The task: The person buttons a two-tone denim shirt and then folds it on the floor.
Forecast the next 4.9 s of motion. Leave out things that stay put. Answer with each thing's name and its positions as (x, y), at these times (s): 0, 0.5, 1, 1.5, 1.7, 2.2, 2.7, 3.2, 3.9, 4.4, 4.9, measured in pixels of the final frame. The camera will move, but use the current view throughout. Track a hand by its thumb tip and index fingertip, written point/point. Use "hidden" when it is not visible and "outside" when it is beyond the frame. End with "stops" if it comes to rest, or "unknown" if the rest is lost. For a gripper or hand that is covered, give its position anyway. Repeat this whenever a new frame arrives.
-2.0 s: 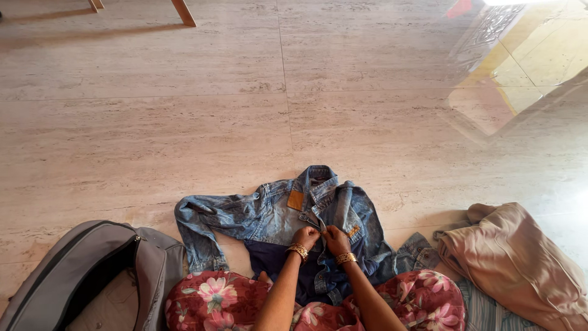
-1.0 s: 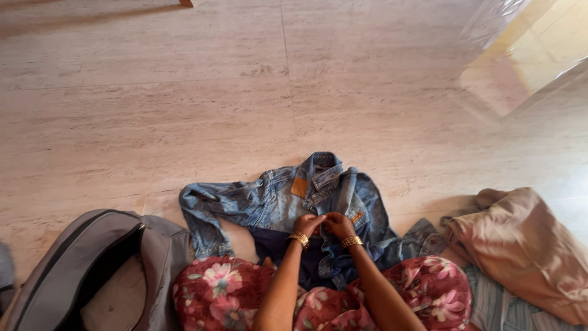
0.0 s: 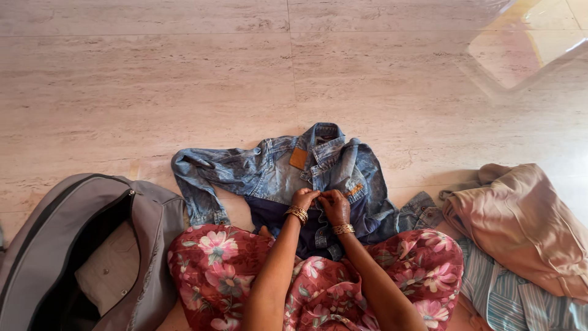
two-tone blue denim shirt: (312, 208) (311, 210) (306, 209) (341, 161) (428, 94) (292, 158) (270, 163) (288, 180) (295, 162) (296, 113) (305, 118)
left hand: (321, 188)/(319, 192) (319, 188)/(315, 191) (274, 177)/(261, 166) (271, 67)/(264, 51) outside (152, 153)/(150, 152) (208, 191)/(194, 177) (262, 209)/(247, 190) (266, 165)/(254, 148) (264, 119)/(252, 106) (265, 119)/(252, 106)
right hand: (320, 197)/(325, 195) (320, 195)/(322, 188) (329, 197)/(353, 179) (438, 116)/(446, 107) (565, 122)/outside (264, 302)/(241, 299) (338, 206)/(340, 191) (350, 214)/(345, 213) (314, 169)/(329, 151) (312, 107)/(322, 93) (311, 180)/(318, 161)

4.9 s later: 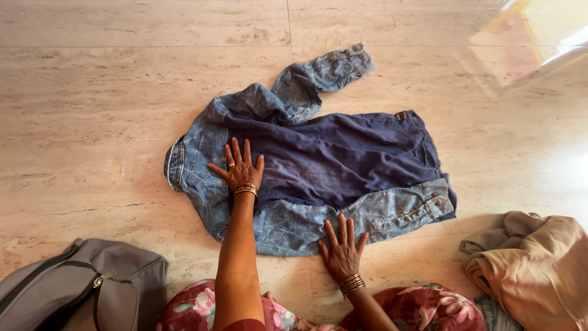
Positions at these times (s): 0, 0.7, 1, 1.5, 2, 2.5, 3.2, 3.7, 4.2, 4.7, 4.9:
two-tone blue denim shirt: (312, 165) (319, 194) (329, 201) (307, 206) (307, 218) (307, 235) (303, 220) (314, 213) (314, 213) (315, 209) (316, 208)
left hand: (261, 156)/(245, 139) (242, 265)/(232, 240) (241, 260)/(233, 248) (218, 260)/(218, 278) (211, 258)/(207, 264) (195, 272)/(189, 271) (172, 266)/(172, 266) (221, 272)/(208, 263) (232, 255)/(238, 243) (294, 265)/(281, 238) (295, 268)/(281, 240)
right hand: (317, 236)/(326, 214) (334, 262)/(341, 239) (397, 249)/(396, 247) (395, 263)/(390, 262) (445, 305)/(442, 289) outside (426, 211)/(430, 203) (392, 258)/(383, 250) (376, 244)/(379, 243) (381, 199)/(388, 183) (382, 162)/(382, 156)

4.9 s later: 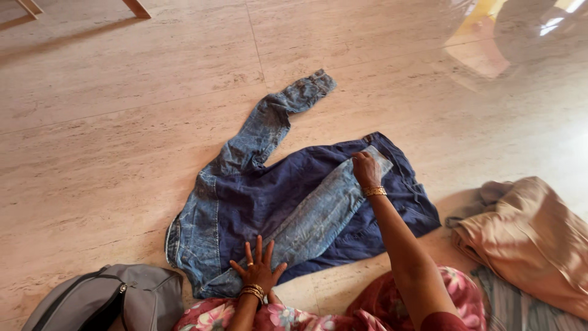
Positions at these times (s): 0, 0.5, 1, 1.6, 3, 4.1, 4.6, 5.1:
two-tone blue denim shirt: (303, 210) (302, 208) (303, 206) (303, 222) (302, 241) (294, 237) (279, 168) (295, 194)
left hand: (286, 264)/(272, 240) (289, 265)/(275, 243) (281, 257)/(266, 237) (241, 274)/(234, 267) (234, 275)/(224, 277) (255, 232)/(240, 220) (250, 169)/(233, 157) (252, 191)/(236, 177)
right hand: (353, 158)/(353, 154) (346, 135)/(349, 123) (397, 209)/(400, 193) (427, 235)/(424, 234) (332, 308)/(332, 294) (320, 228)/(329, 210) (307, 164)/(316, 145) (299, 249)/(303, 226)

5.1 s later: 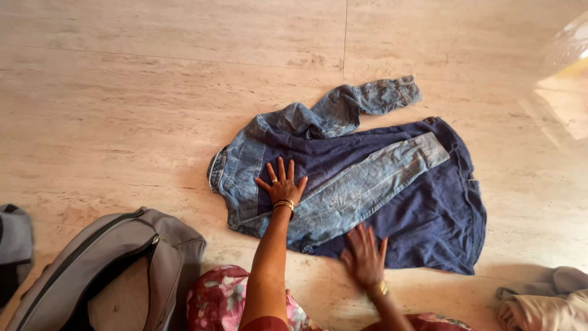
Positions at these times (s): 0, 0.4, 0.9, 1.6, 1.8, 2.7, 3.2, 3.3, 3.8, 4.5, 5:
two-tone blue denim shirt: (349, 191) (349, 191) (335, 219) (354, 230) (357, 231) (356, 230) (356, 230) (356, 230) (356, 230) (356, 230) (367, 218)
left hand: (306, 178)/(291, 160) (273, 223)/(265, 211) (224, 257)/(218, 250) (246, 272)/(238, 262) (245, 276)/(239, 267) (311, 293)/(313, 265) (324, 324)/(326, 282) (325, 324)/(328, 284) (345, 271)/(336, 247) (350, 270)/(343, 244) (352, 265)/(343, 240)
right hand: (344, 250)/(353, 228) (360, 262)/(363, 248) (354, 288)/(353, 288) (443, 295)/(444, 292) (442, 297)/(442, 294) (340, 299)/(334, 279) (347, 269)/(352, 248) (323, 286)/(317, 263) (347, 245)/(347, 223) (403, 176)/(417, 163) (371, 101)/(368, 102)

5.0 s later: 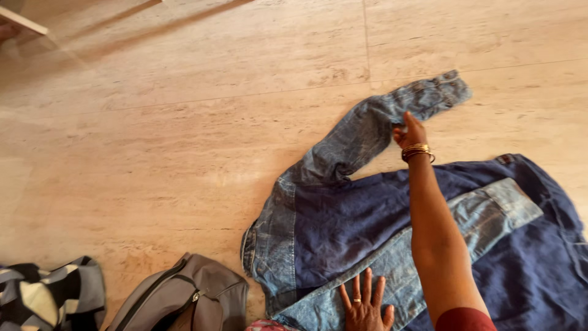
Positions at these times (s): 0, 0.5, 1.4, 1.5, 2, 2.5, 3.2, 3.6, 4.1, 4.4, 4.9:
two-tone blue denim shirt: (409, 248) (394, 251) outside outside outside outside outside stops
left hand: (393, 304)/(381, 275) (378, 289)/(365, 263) outside/(375, 308) outside/(374, 309) (337, 279)/(350, 267) (317, 227)/(324, 220) (340, 210)/(326, 194) (360, 206)/(343, 182) (378, 232)/(364, 209) (373, 237)/(370, 217) (365, 222)/(357, 201)
right hand: (409, 109)/(406, 109) (469, 223)/(444, 223) outside outside outside outside/(449, 309) (395, 312)/(408, 286) (380, 294)/(390, 270) (384, 294)/(396, 271) (368, 257)/(384, 237) (425, 289)/(459, 274)

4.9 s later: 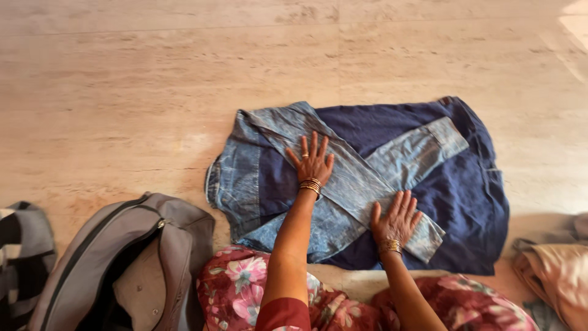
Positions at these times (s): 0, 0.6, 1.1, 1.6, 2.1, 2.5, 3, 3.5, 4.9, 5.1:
two-tone blue denim shirt: (360, 184) (360, 184) (360, 184) (360, 184) (360, 184) (360, 184) (360, 184) (397, 266) (370, 269) (361, 237)
left hand: (331, 155)/(325, 137) (347, 144)/(336, 124) (357, 156)/(349, 134) (311, 138)/(296, 117) (322, 142)/(310, 123) (319, 139)/(309, 120) (322, 243)/(314, 216) (295, 251)/(295, 241) (267, 246)/(271, 235) (264, 230)/(267, 220)
right hand: (377, 203)/(403, 191) (375, 191)/(400, 177) (389, 196)/(410, 184) (393, 208)/(413, 195) (340, 186)/(357, 169) (383, 211)/(408, 198) (389, 202)/(406, 183) (447, 251)/(446, 246) (493, 226)/(488, 217) (466, 200)/(465, 195)

